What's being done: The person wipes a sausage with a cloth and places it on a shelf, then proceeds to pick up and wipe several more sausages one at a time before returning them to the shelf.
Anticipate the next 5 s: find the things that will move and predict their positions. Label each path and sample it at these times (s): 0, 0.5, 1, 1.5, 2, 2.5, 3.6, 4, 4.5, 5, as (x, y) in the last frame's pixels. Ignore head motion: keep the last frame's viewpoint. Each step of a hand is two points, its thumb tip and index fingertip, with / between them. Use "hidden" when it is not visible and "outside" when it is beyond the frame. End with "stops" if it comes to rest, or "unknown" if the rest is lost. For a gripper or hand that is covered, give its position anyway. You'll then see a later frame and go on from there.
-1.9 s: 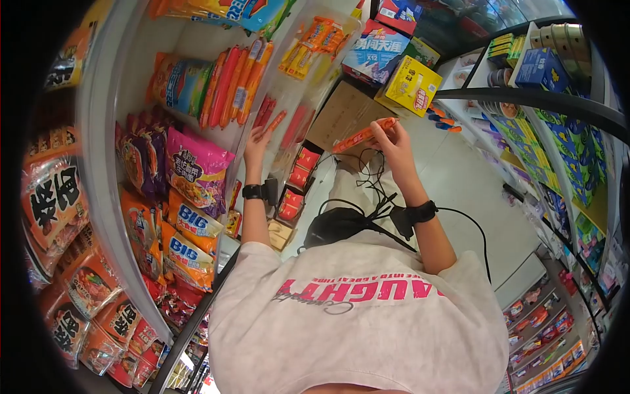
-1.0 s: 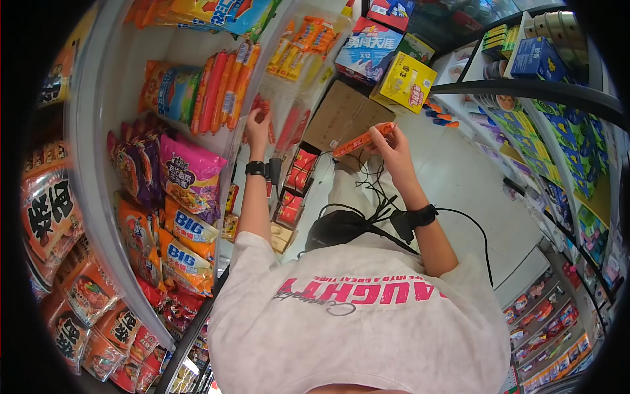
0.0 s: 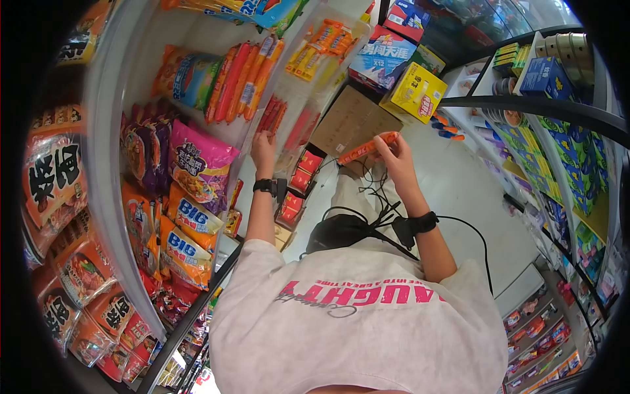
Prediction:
orange wrapped sausage: (368, 149) (365, 149) (351, 150) (275, 130) (280, 125) (278, 130) stops
left hand: (273, 137)/(269, 135) (273, 136)/(267, 128) (339, 168)/(339, 152) (276, 143)/(268, 136) (277, 140)/(269, 138) (300, 151)/(304, 144) (256, 106)/(242, 100) (261, 101)/(246, 95) (260, 105)/(244, 96) (256, 108)/(244, 108)
right hand: (378, 139)/(377, 138) (375, 139)/(374, 138) (362, 140)/(361, 140) (366, 138)/(359, 141) (359, 139)/(352, 140) (359, 109)/(347, 110) (311, 108)/(302, 112) (307, 112)/(300, 116) (319, 111)/(311, 116) (294, 124)/(289, 128)

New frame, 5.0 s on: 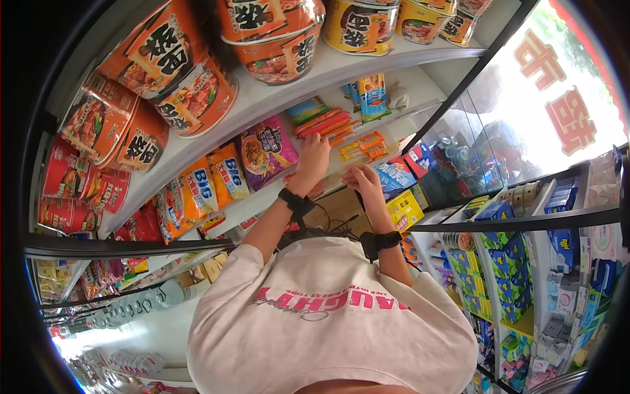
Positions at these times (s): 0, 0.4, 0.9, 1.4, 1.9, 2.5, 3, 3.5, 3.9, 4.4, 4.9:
orange wrapped sausage: hidden hidden (297, 141) (277, 144) (307, 139) (360, 181) (369, 187) (363, 194) (327, 204) (317, 176) (315, 180)
orange wrapped sausage: (341, 137) (336, 137) (330, 138) (324, 138) (371, 139) (404, 201) (404, 205) (402, 215) (382, 219) (354, 207) (359, 216)
left hand: (330, 148)/(323, 143) (328, 145)/(323, 140) (292, 157)/(286, 146) (274, 155)/(276, 147) (305, 158)/(300, 146) (367, 186)/(366, 179) (373, 184)/(376, 183) (363, 176)/(366, 186) (336, 170)/(334, 185) (321, 180)/(318, 171) (305, 168)/(302, 169)
right hand: (355, 167)/(347, 168) (368, 167)/(360, 168) (328, 140)/(325, 133) (325, 141)/(324, 134) (386, 131)/(402, 115) (424, 186)/(425, 176) (430, 203)/(429, 192) (426, 208)/(432, 197) (404, 204)/(405, 196) (371, 196)/(370, 192) (379, 206)/(378, 203)

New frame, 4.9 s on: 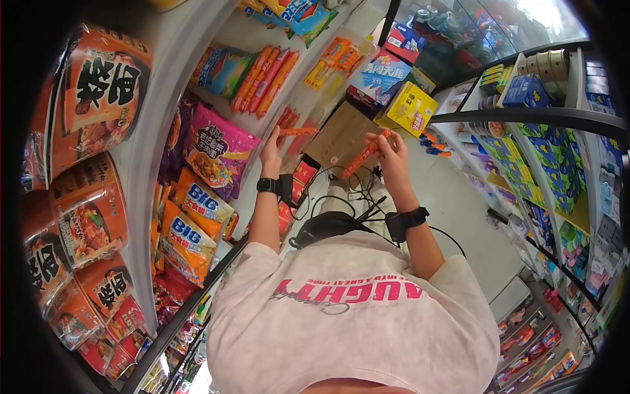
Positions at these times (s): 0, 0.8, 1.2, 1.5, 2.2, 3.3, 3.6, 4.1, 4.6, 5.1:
orange wrapped sausage: (364, 155) (357, 155) (349, 151) (350, 145) (306, 150) (293, 140) (296, 137) stops
left hand: (277, 126)/(276, 127) (289, 143)/(283, 140) (288, 144)/(282, 142) (285, 144)/(280, 143) (314, 155)/(312, 142) (285, 154)/(279, 144) (286, 154)/(283, 146) (287, 154)/(280, 150) (299, 156)/(298, 153) (276, 177)/(275, 170)
right hand: (382, 136)/(380, 129) (374, 137)/(371, 131) (363, 133)/(362, 127) (368, 130)/(365, 123) (309, 144)/(309, 127) (300, 122)/(300, 114) (303, 125)/(303, 120) (348, 137)/(347, 134) (309, 118)/(305, 109) (269, 97)/(257, 89)

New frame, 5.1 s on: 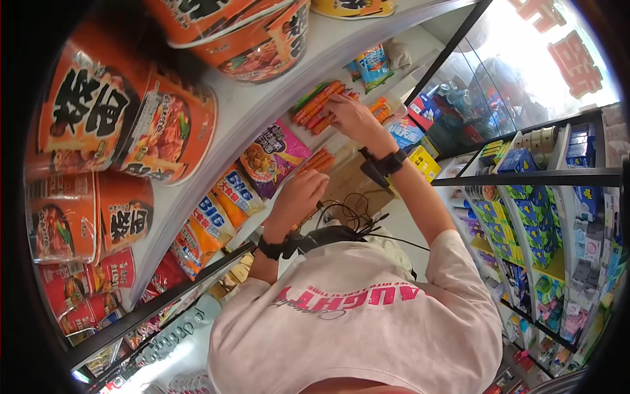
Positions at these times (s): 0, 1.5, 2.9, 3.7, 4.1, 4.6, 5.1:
orange wrapped sausage: (335, 114) (340, 175) (325, 170) stops
bunch of red sausages: (312, 159) (312, 159) (312, 159) (312, 159) (311, 132) (308, 133) (314, 132)
left hand: (326, 185)/(325, 180) (333, 184)/(331, 175) (307, 156)/(305, 147) (304, 149)/(298, 142) (302, 150)/(296, 140) (301, 152)/(295, 143) (303, 137)/(295, 122)
right hand: (334, 121)/(327, 110) (354, 162)/(364, 157) (373, 183)/(373, 180) (376, 206)/(374, 204) stops

